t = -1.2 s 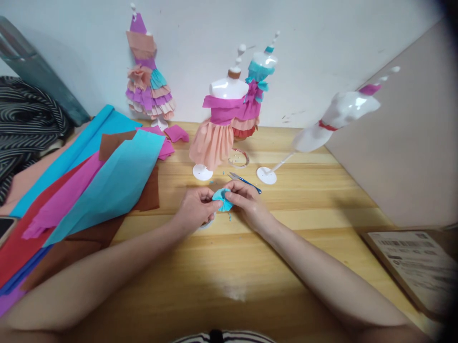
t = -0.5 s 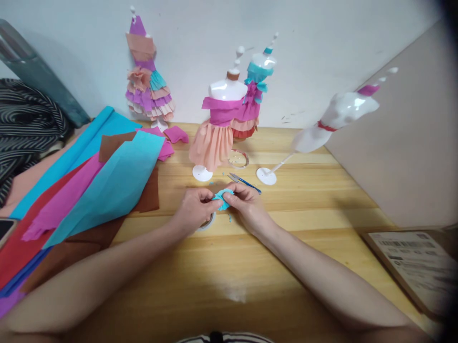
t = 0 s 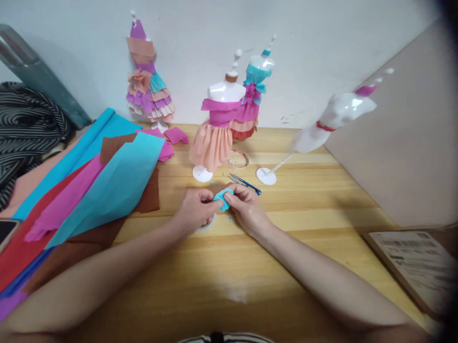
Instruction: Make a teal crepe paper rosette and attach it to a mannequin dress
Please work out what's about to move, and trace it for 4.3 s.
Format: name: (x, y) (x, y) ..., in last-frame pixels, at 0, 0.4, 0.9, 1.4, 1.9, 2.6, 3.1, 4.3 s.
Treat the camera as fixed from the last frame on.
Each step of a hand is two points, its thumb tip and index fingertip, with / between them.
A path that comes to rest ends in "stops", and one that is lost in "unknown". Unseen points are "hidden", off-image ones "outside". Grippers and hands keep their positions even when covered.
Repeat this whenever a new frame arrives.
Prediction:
left hand: (223, 203)/(213, 210) (222, 197)/(213, 202) (219, 185)/(216, 195) (219, 192)/(216, 198) (222, 190)/(217, 194) (213, 181)/(211, 196) (229, 201)/(219, 203) (230, 209)/(220, 212)
right hand: (225, 194)/(225, 197) (230, 186)/(229, 194) (226, 190)/(229, 197) (227, 189)/(231, 197) (226, 190)/(231, 198) (228, 189)/(232, 196) (227, 191)/(229, 198) (250, 191)/(251, 187)

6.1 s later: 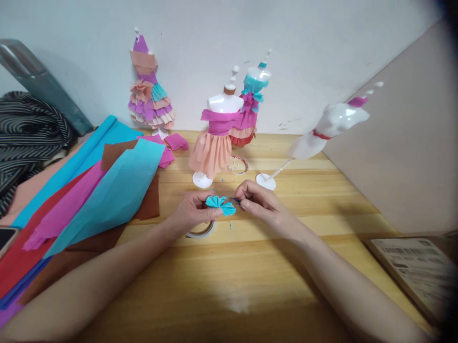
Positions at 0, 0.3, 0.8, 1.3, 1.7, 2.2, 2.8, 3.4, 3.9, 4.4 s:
right hand: (240, 200)/(242, 203) (239, 201)/(241, 203) (237, 203)/(231, 207) (239, 204)/(235, 212) (239, 204)/(236, 213) (238, 205)/(235, 214) (239, 205)/(235, 213) (239, 202)/(235, 210) (243, 200)/(238, 209) (242, 199)/(237, 206)

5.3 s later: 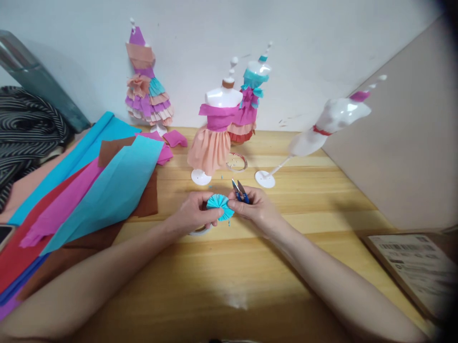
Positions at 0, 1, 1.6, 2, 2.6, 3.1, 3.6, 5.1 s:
teal crepe paper rosette: (220, 207) (220, 192) (220, 201) (223, 206) (220, 205) (221, 210) (220, 207) hidden
blue-handled thread snips: (241, 192) (241, 189) (243, 184) (239, 192) (237, 192) (238, 201) (241, 202) (249, 195)
left hand: (227, 214)/(219, 214) (225, 204)/(218, 206) (220, 210)/(220, 210) (225, 212)/(217, 211) (224, 211)/(215, 212) (224, 216)/(212, 215) (221, 214)/(212, 214) unknown
right hand: (226, 202)/(228, 205) (227, 198)/(232, 201) (238, 189)/(232, 194) (224, 202)/(230, 205) (237, 192)/(240, 206) (235, 201)/(246, 215) (237, 203)/(243, 214) (243, 199)/(250, 203)

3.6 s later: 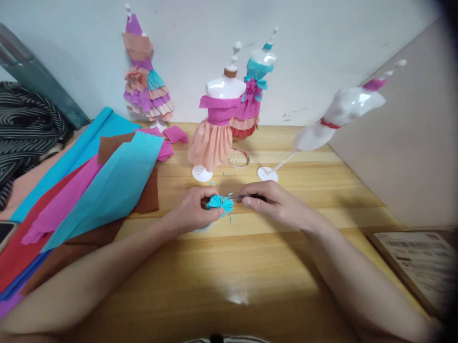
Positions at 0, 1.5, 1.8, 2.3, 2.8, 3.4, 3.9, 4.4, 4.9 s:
blue-handled thread snips: (243, 198) (252, 191) (249, 189) (248, 197) (244, 200) stops
right hand: (239, 199)/(245, 210) (245, 195)/(252, 199) (247, 193)/(247, 196) (244, 202)/(238, 202) (241, 203)/(239, 206) (239, 205)/(235, 208) (237, 206)/(234, 210) (237, 206)/(240, 210) (238, 205)/(242, 208)

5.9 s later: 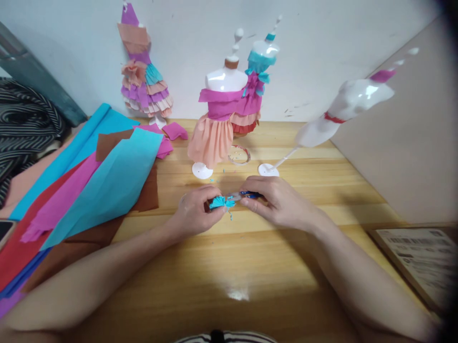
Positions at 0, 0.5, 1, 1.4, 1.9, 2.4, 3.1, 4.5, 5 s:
blue-handled thread snips: (245, 195) (245, 195) (245, 195) (245, 195) (246, 194) (248, 189) (248, 195) (248, 185) (247, 186)
right hand: (238, 199)/(242, 202) (239, 198)/(242, 200) (239, 198)/(242, 202) (239, 198)/(243, 203) (238, 197)/(248, 204) (241, 191)/(243, 196) (241, 198)/(245, 203) (243, 186)/(249, 195) (236, 191)/(243, 197)

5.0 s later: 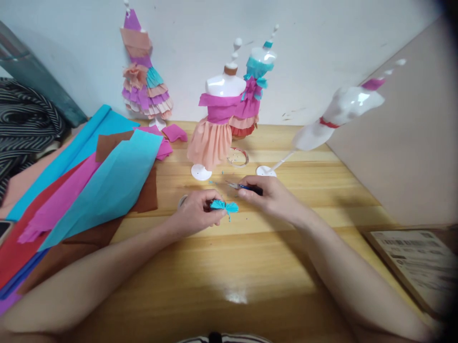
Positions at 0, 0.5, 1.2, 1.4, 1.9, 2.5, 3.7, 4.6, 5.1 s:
teal crepe paper rosette: (225, 206) (224, 205) (234, 221) (244, 238) (254, 249) (237, 228) (221, 248) (223, 254) (223, 251)
blue-handled thread snips: (245, 188) (246, 194) (249, 211) stops
small pearl bead: hidden hidden hidden hidden hidden (261, 189) hidden (223, 251) (223, 250)
left hand: (227, 215)/(221, 211) (226, 213)/(221, 213) (239, 225)/(231, 227) (250, 243)/(241, 244) (265, 261)/(251, 255) (243, 232)/(234, 231) (225, 249)/(221, 256) (225, 253)/(222, 257) (225, 250)/(221, 253)
right hand: (235, 192)/(241, 199) (240, 200)/(246, 204) (245, 154)/(242, 154) (238, 154)/(237, 156) (229, 159)/(230, 156) (261, 182)/(261, 181) (228, 247)/(223, 254) (220, 267)/(229, 242) (226, 262)/(224, 241)

